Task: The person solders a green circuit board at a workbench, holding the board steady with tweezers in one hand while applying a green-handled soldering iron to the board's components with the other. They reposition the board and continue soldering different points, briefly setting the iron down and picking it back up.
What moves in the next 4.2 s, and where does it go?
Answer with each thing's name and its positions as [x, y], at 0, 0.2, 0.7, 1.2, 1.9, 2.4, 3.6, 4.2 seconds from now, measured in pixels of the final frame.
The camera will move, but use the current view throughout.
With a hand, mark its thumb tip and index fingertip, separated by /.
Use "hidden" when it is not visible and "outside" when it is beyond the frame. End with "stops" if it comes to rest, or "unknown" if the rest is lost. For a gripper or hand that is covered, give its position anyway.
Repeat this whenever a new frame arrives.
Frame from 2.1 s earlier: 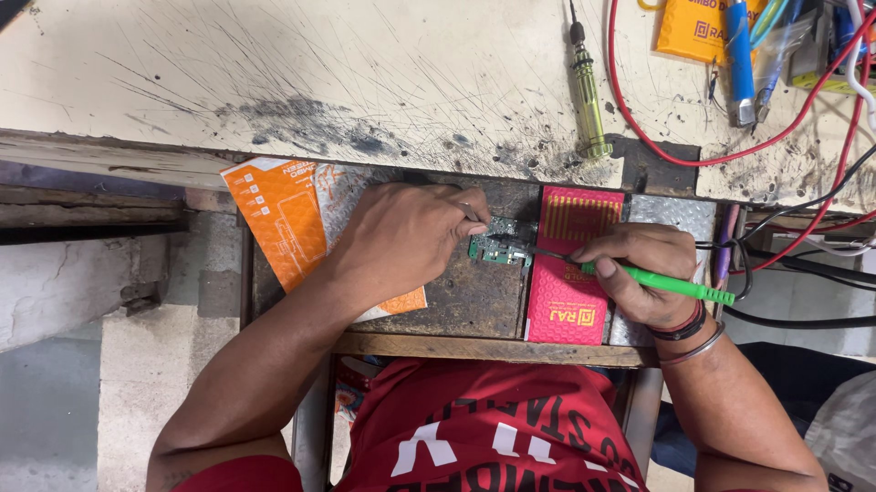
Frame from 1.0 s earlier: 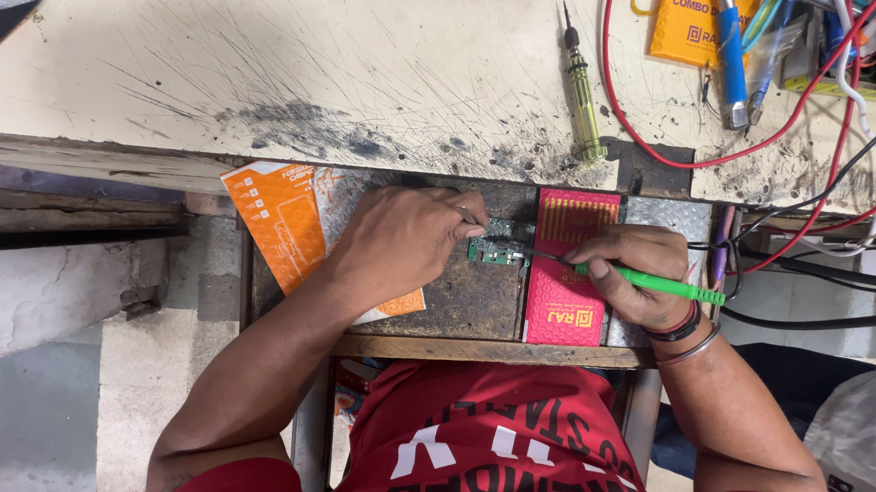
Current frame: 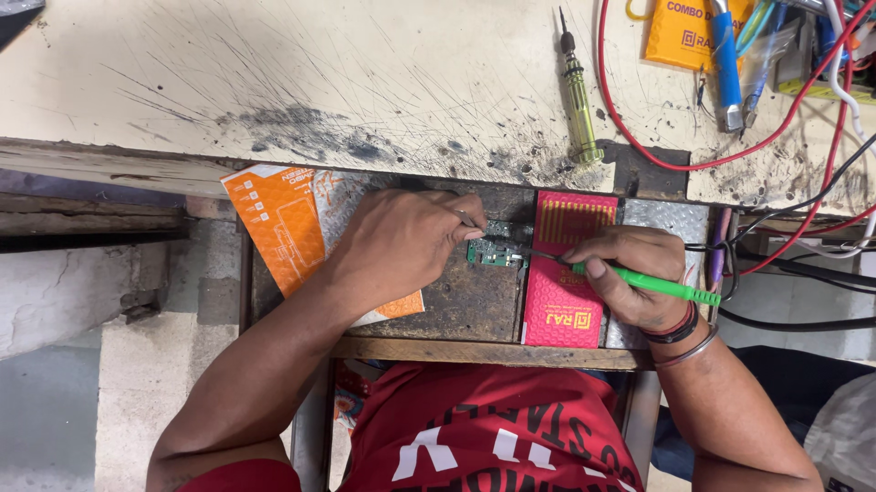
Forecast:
green circuit board: [497, 246] [497, 246] [498, 241] [494, 231] [491, 232] [491, 231] [466, 223] [462, 231]
green-handled soldering iron: [608, 272] [607, 274] [639, 267] [618, 266] [630, 261] [641, 266] [641, 238] [655, 250]
metal tweezers: [468, 220] [468, 220] [465, 215] [467, 214] [473, 222] [469, 220] [460, 239] [426, 221]
left hand: [459, 229]/[474, 224] [460, 228]/[475, 223] [471, 219]/[472, 214] [455, 226]/[455, 228] [465, 225]/[481, 227] [471, 228]/[477, 227] [474, 262]/[477, 185] [448, 218]/[444, 189]
right hand: [588, 258]/[578, 258] [587, 261]/[578, 260] [620, 250]/[607, 246] [593, 253]/[585, 250] [611, 247]/[600, 242] [626, 253]/[610, 248] [629, 218]/[609, 216] [649, 236]/[628, 230]

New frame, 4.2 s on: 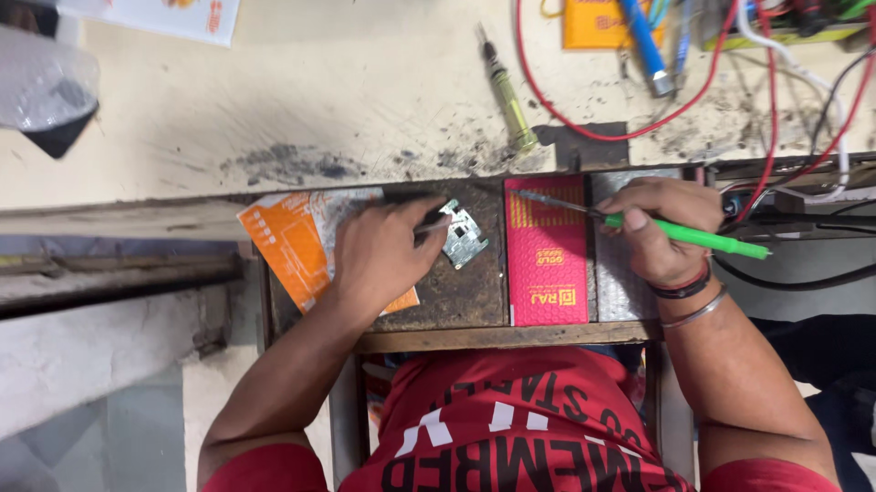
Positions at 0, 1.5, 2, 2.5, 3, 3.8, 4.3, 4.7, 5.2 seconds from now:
green circuit board: [461, 234] [477, 232] [478, 233] [479, 235] stops
green-handled soldering iron: [641, 223] [646, 230] [635, 233] [625, 235] [624, 239] [610, 245] stops
metal tweezers: [427, 230] [432, 218] [441, 234] [450, 226] [452, 225] [456, 230] [456, 232] [452, 237] [446, 239]
left hand: [445, 224]/[440, 199] [450, 225]/[452, 209] [463, 247]/[466, 241] [457, 232]/[467, 228] [466, 230]/[473, 223] [467, 235]/[473, 229] [464, 238]/[477, 232] [461, 242]/[474, 229] [457, 243]/[466, 232]
right hand: [629, 210]/[615, 209] [635, 215]/[624, 214] [621, 220]/[614, 218] [607, 221]/[601, 217] [606, 226]/[601, 224] [590, 231]/[583, 230] [586, 235]/[579, 232] stops

